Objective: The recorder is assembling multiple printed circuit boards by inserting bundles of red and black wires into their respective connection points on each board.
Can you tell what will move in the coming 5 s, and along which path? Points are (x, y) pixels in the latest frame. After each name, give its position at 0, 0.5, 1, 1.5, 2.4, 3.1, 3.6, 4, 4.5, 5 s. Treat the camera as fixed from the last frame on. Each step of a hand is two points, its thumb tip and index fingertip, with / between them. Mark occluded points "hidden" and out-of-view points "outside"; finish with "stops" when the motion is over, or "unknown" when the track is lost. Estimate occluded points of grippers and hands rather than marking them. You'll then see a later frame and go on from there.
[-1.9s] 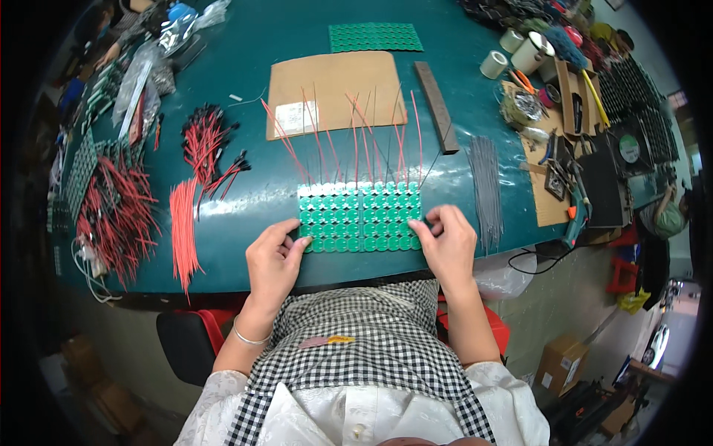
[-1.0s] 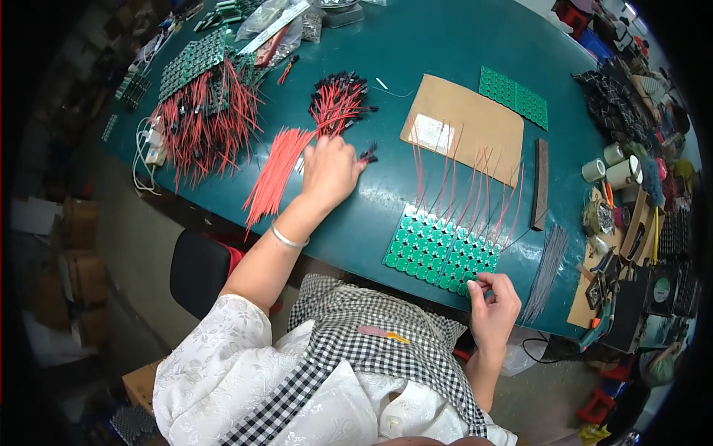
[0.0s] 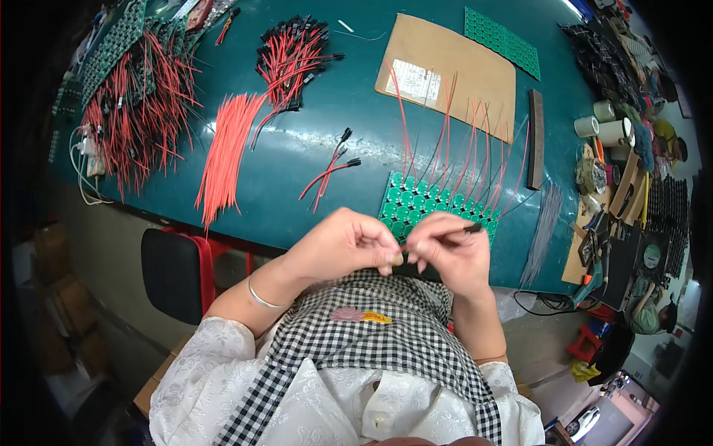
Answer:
red-black connector wire: (440, 236) (430, 190) (426, 195) (410, 164) (399, 147) stops
red-black connector wire: (328, 172) (335, 171) (325, 157) (359, 198) (452, 189) (445, 190) (442, 188) (437, 182) (429, 157) (429, 157)
red-black connector wire: hidden hidden hidden hidden (334, 171) (336, 169) (334, 170) (332, 170) (390, 208) (460, 225)
left hand: (392, 253)/(394, 249) (340, 179)/(322, 176) (325, 166)/(319, 170) (360, 205)/(355, 204) (375, 225)/(374, 218) (337, 178)/(324, 163) (333, 173)/(322, 173) (329, 174)/(326, 170) (384, 219)/(387, 213) (394, 238)/(397, 238)
right hand: (418, 237)/(412, 233) (414, 186)/(414, 185) (414, 190)/(415, 187) (399, 178)/(413, 185) (424, 199)/(427, 198) (424, 192)/(428, 196) (424, 188)/(427, 195) (419, 186)/(428, 193) (401, 202)/(408, 196) (432, 215)/(429, 208)

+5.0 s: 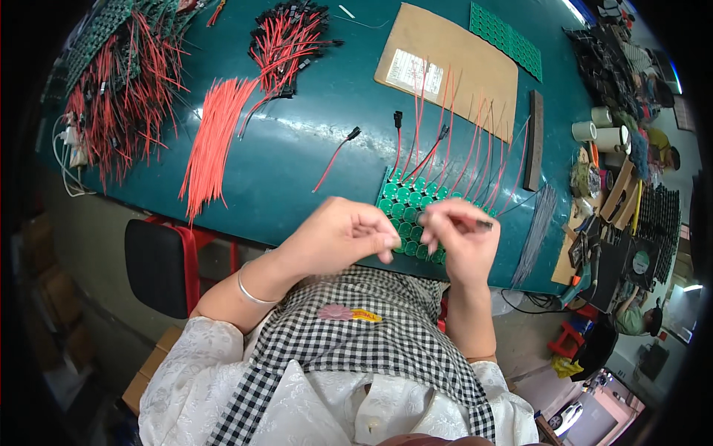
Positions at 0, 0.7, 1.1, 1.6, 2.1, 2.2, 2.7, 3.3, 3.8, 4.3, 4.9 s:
red-black connector wire: (459, 226) (453, 198) (445, 197) (445, 197) (445, 188) (444, 186) (441, 183) (432, 157) stops
red-black connector wire: (334, 156) (346, 162) (336, 148) (326, 137) (337, 150) (341, 151) (349, 157) (389, 204) (467, 209) (468, 202) (463, 201)
red-black connector wire: (257, 104) (257, 104) (257, 104) (257, 104) (257, 104) (257, 104) (257, 104) (257, 104) (257, 104) (267, 115) (316, 174)
left hand: (390, 237)/(393, 237) (338, 171)/(324, 168) (329, 158)/(323, 159) (324, 159)/(334, 157) (340, 172)/(347, 177) (342, 174)/(349, 180) (348, 181)/(352, 187) (380, 217)/(388, 218) (214, 157)/(196, 141) (254, 129)/(244, 126) (298, 175)/(293, 169)
right hand: (430, 214)/(427, 207) (438, 192)/(439, 190) (435, 191)/(439, 190) (433, 193)/(438, 192) (434, 186)/(441, 193) (434, 185)/(442, 193) (428, 183)/(440, 191) (405, 206)/(413, 196) (448, 203)/(449, 204) (446, 195)/(450, 196) (441, 192)/(444, 194)

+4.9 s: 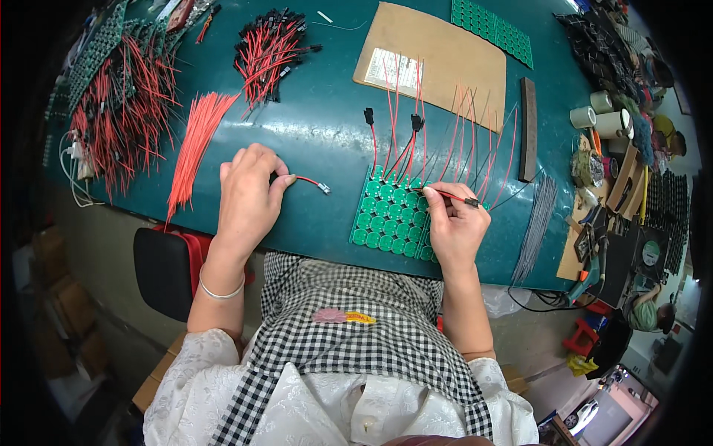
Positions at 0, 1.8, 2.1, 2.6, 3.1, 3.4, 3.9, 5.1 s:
red-black connector wire: (449, 195) (442, 194) (439, 194) (431, 174) (430, 176) (428, 175) (425, 176) (425, 154)
red-black connector wire: (300, 177) (284, 158) (292, 149) (326, 173) (354, 194) (353, 195) (354, 197) (409, 221)
left hand: (284, 179)/(278, 173) (278, 153)/(286, 154) (285, 159)/(293, 152) (321, 181)/(328, 186) (342, 201)/(344, 203) (340, 201)/(343, 204) (339, 201)/(342, 204) (397, 235)/(399, 235)
right hand: (428, 188)/(431, 189) (426, 187)/(432, 190) (424, 188)/(432, 193) (419, 181)/(429, 183) (421, 180)/(429, 180) (418, 179)/(427, 180) (418, 179)/(426, 178) (415, 214)/(413, 220)

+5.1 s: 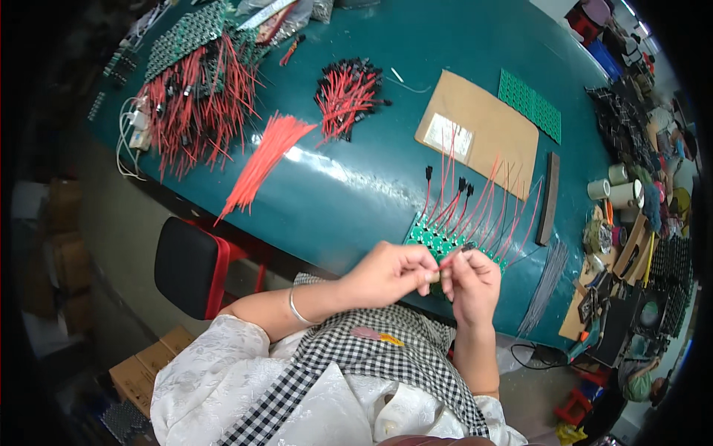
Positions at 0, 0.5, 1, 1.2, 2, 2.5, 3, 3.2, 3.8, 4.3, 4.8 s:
red-black connector wire: (443, 264) (487, 279) (478, 269) (486, 273) (480, 253) (473, 253) (478, 253) (481, 252) (482, 250) (477, 248) (479, 238)
red-black connector wire: hidden hidden hidden hidden hidden hidden (377, 200) (377, 212) (384, 218) stops
red-black connector wire: hidden hidden hidden hidden hidden hidden (374, 198) (375, 211) (382, 219) stops
bundle of red-black connector wires: (349, 97) (349, 97) (356, 88) (356, 117) (365, 148) stops
left hand: (432, 273)/(433, 274) (409, 160)/(403, 104) (342, 113)/(352, 78) (337, 145)/(353, 105) (368, 193)/(368, 186) (358, 177)/(357, 173) (381, 201)/(387, 206) (386, 206)/(394, 212) (392, 216)/(398, 220) stops
right hand: (449, 258)/(447, 263) (491, 271)/(491, 277) (469, 265)/(474, 266) (477, 265)/(483, 264) (478, 249)/(478, 247) (467, 250)/(469, 247) (468, 250)/(470, 249) (471, 248)/(472, 249) (472, 247)/(472, 251) (470, 247)/(475, 254) (466, 239)/(476, 250)

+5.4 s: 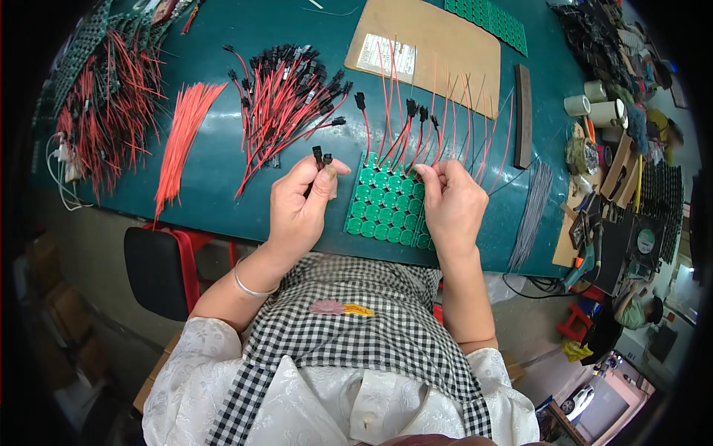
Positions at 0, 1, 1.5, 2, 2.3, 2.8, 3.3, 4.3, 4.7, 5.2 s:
red-black connector wire: (313, 176) (454, 259) (468, 186) (470, 187) (467, 187) (451, 150) stops
red-black connector wire: (320, 175) (403, 240) (325, 173) (329, 177) (328, 177) (341, 185) (438, 223) (472, 194) stops
red-black connector wire: hidden hidden hidden hidden hidden hidden hidden hidden (273, 121) (286, 130)
left hand: (333, 171)/(344, 173) (415, 248)/(418, 267) (338, 177)/(356, 180) (337, 177)/(353, 181) (338, 177)/(354, 183) (347, 185)/(366, 184) (406, 244)/(407, 251) (303, 131)/(288, 136) (274, 116)/(276, 121) (283, 130)/(285, 123)
right hand: (420, 166)/(439, 177) (422, 256)/(427, 247) (448, 183)/(450, 184) (450, 185)/(450, 186) (448, 185)/(451, 189) (438, 175)/(449, 184) (437, 220)/(439, 220) (458, 191)/(461, 192) stops

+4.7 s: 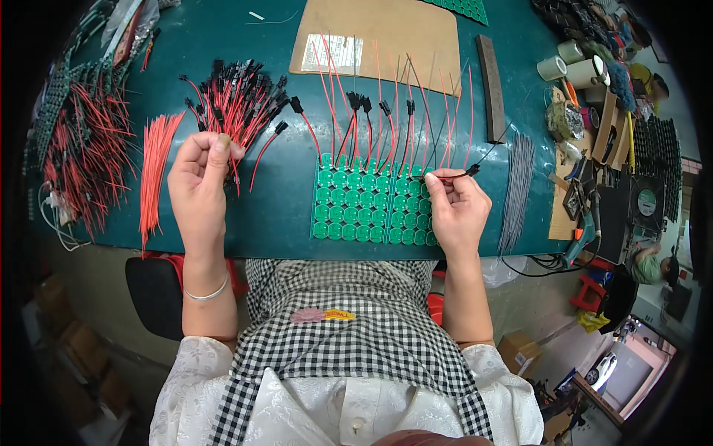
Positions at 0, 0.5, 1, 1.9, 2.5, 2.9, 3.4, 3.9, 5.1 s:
red-black connector wire: (448, 176) (443, 173) (443, 168) (432, 142) stops
red-black connector wire: (225, 139) (234, 143) (251, 157) (403, 204) (455, 188) (457, 178) (460, 179) (458, 179) (438, 144)
red-black connector wire: (223, 142) (236, 148) (251, 162) (368, 224) (354, 207) (341, 203) (339, 205) (339, 205) (346, 204)
left hand: (222, 137)/(227, 141) (232, 148)/(235, 141) (251, 160)/(262, 160) (368, 228)/(369, 231) (355, 214)/(357, 212) (343, 208)/(346, 205) (341, 208)/(344, 205) (340, 210)/(345, 207) (347, 208)/(351, 206)
right hand: (429, 176)/(434, 176) (429, 174)/(436, 178) (427, 172)/(435, 176) (414, 197)/(408, 194) (437, 184)/(438, 186) (438, 175)/(441, 182) (442, 175)/(443, 184) (440, 177)/(442, 182) (428, 164)/(440, 169)

